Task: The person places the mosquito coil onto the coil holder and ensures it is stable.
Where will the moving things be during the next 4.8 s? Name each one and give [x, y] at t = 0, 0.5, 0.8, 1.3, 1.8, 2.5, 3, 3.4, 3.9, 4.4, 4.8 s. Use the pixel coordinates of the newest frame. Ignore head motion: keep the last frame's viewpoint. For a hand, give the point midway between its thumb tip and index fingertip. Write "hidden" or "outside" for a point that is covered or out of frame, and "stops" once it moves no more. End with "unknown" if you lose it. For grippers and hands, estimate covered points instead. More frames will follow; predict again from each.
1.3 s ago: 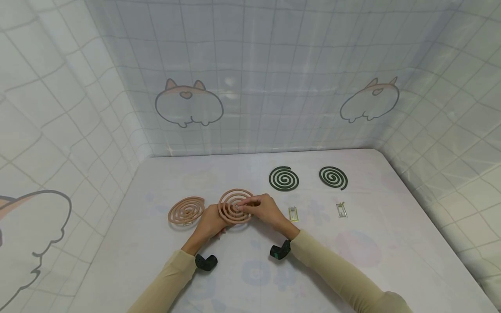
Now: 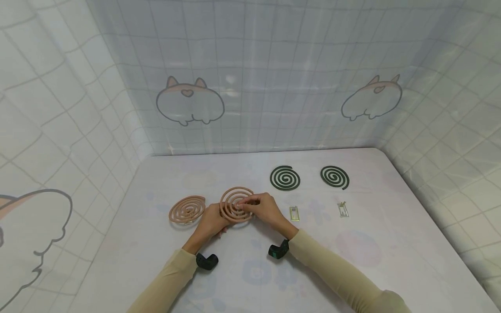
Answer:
left hand: [230, 217] [229, 217] [228, 216] [228, 217] [227, 215] [225, 208] [225, 209] [223, 210] [220, 213] [222, 211] [234, 209]
right hand: [232, 206] [231, 205] [231, 206] [232, 207] [232, 207] [232, 208] [233, 208] [234, 206] [237, 205] [245, 200] [255, 195]

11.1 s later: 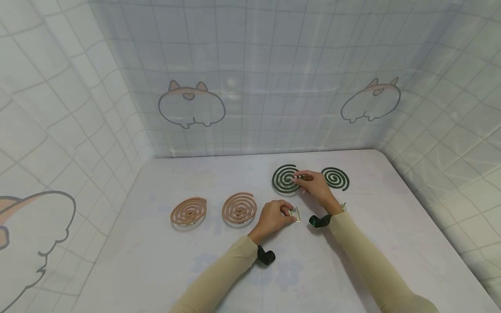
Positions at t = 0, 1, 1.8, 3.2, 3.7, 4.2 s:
green mosquito coil: [287, 179] [291, 184] [293, 193] [295, 204] stops
right hand: [287, 178] [293, 184] [297, 193] [297, 205] [296, 206] [293, 209]

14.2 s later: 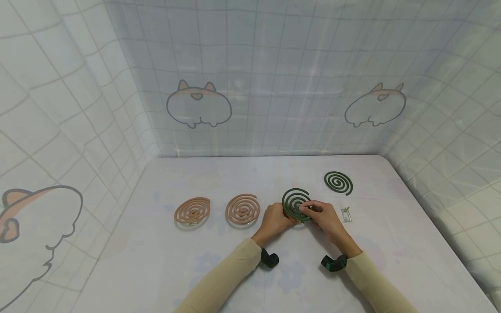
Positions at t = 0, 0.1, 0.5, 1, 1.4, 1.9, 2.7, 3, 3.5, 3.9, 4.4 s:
left hand: [289, 221] [289, 221] [289, 221] [289, 220] [290, 221] [290, 220] [291, 219] [290, 216] [286, 213] [286, 214] [280, 214]

